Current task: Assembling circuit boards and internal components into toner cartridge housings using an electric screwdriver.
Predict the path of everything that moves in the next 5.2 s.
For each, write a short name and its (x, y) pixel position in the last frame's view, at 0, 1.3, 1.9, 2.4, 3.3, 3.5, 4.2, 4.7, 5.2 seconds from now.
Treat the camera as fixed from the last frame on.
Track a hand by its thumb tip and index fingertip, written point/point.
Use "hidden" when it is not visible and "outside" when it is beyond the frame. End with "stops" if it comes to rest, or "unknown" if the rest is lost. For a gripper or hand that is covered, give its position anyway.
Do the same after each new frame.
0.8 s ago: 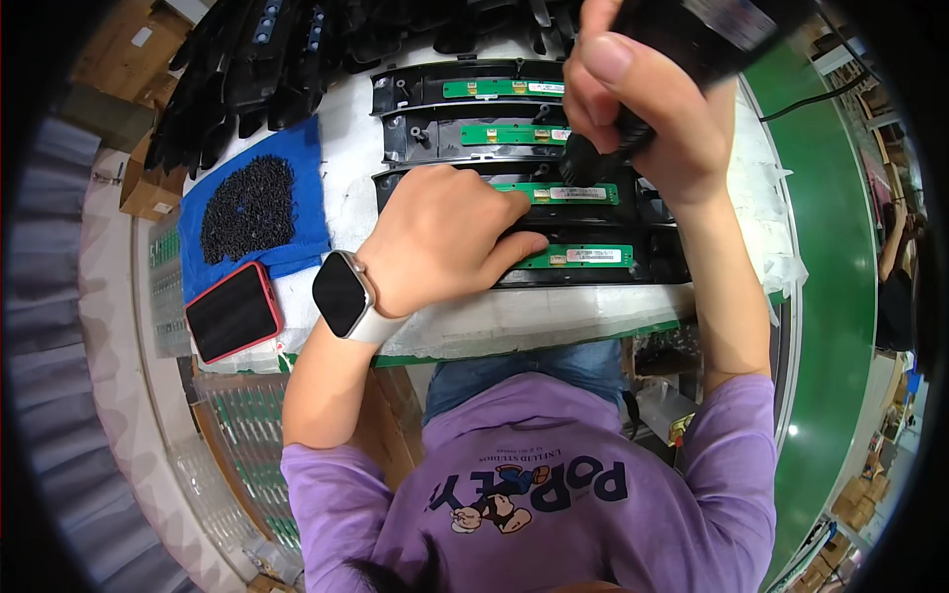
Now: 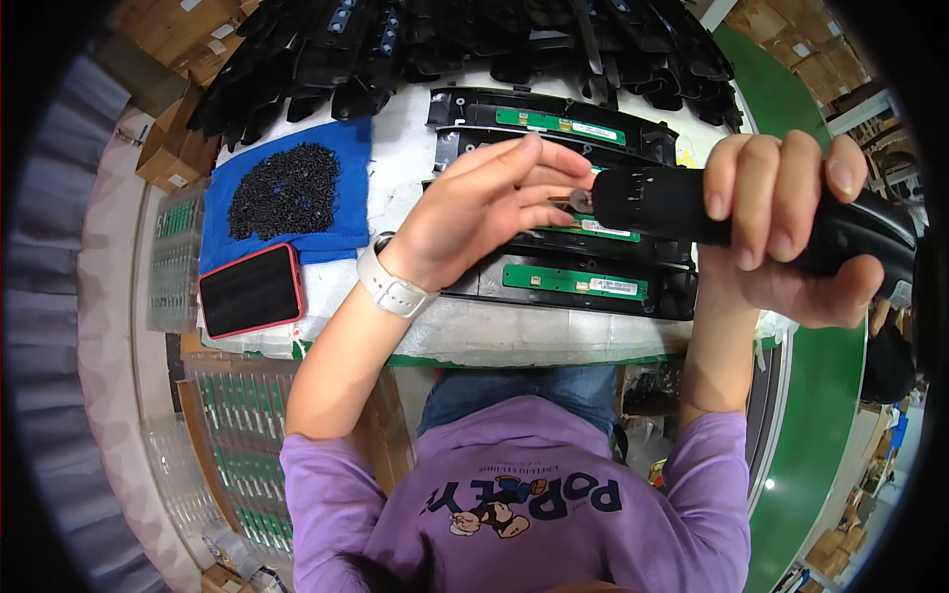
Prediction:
black electric screwdriver: (749, 215) (723, 143) (660, 98) (631, 91) (707, 177) (698, 179) (584, 89) (526, 84) (664, 150)
left hand: (530, 132)/(586, 163) (515, 230)/(515, 179) (294, 178)/(280, 185) (308, 152)/(313, 167) (487, 219)/(494, 207) (487, 222)/(495, 211) (423, 201)/(437, 200) (398, 181)/(420, 186) (454, 222)/(463, 212)
right hand: (867, 320)/(846, 180) (800, 104)/(726, 49) (614, 56)/(604, 55) (549, 91)/(574, 101) (871, 221)/(806, 98) (865, 221)/(794, 90) (509, 55)/(514, 40) (432, 84)/(480, 99) (858, 158)/(754, 31)

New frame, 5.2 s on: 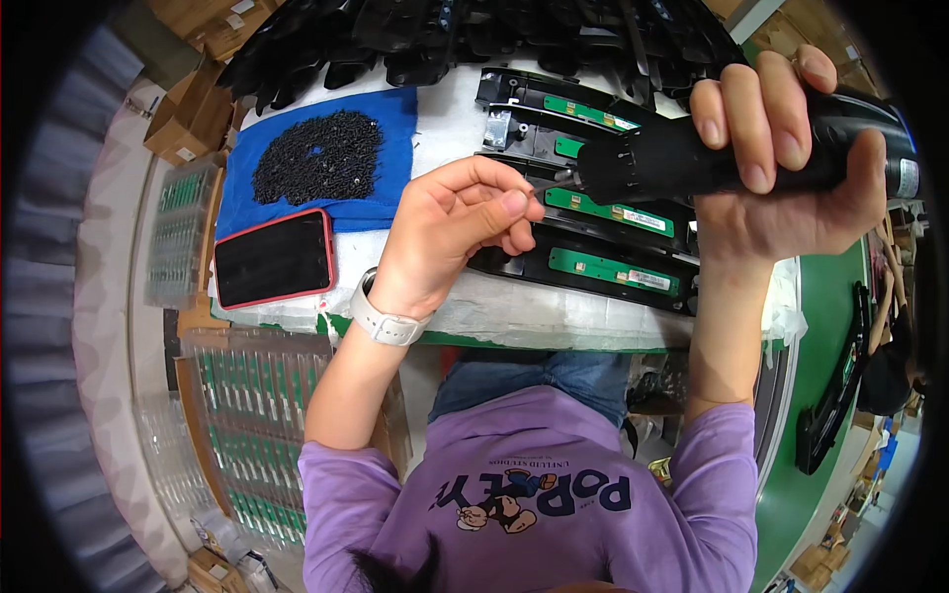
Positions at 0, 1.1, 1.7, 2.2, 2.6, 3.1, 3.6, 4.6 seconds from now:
black electric screwdriver: (741, 151) (811, 191) (798, 180) (812, 250) (795, 281) (787, 279) (821, 282) (816, 290)
left hand: (518, 197)/(525, 188) (523, 200)/(533, 189) (536, 193)/(545, 180) (581, 251)/(592, 241) (591, 293)/(599, 279) (599, 293)/(609, 283) (582, 294)/(613, 280) (594, 272)/(595, 259)
right hand: (883, 179)/(822, 75) (849, 220)/(845, 197) (781, 148)/(772, 153) (874, 260)/(856, 201) (868, 290)/(852, 234) (870, 277)/(844, 216) (827, 312)/(795, 222) (874, 320)/(854, 234)

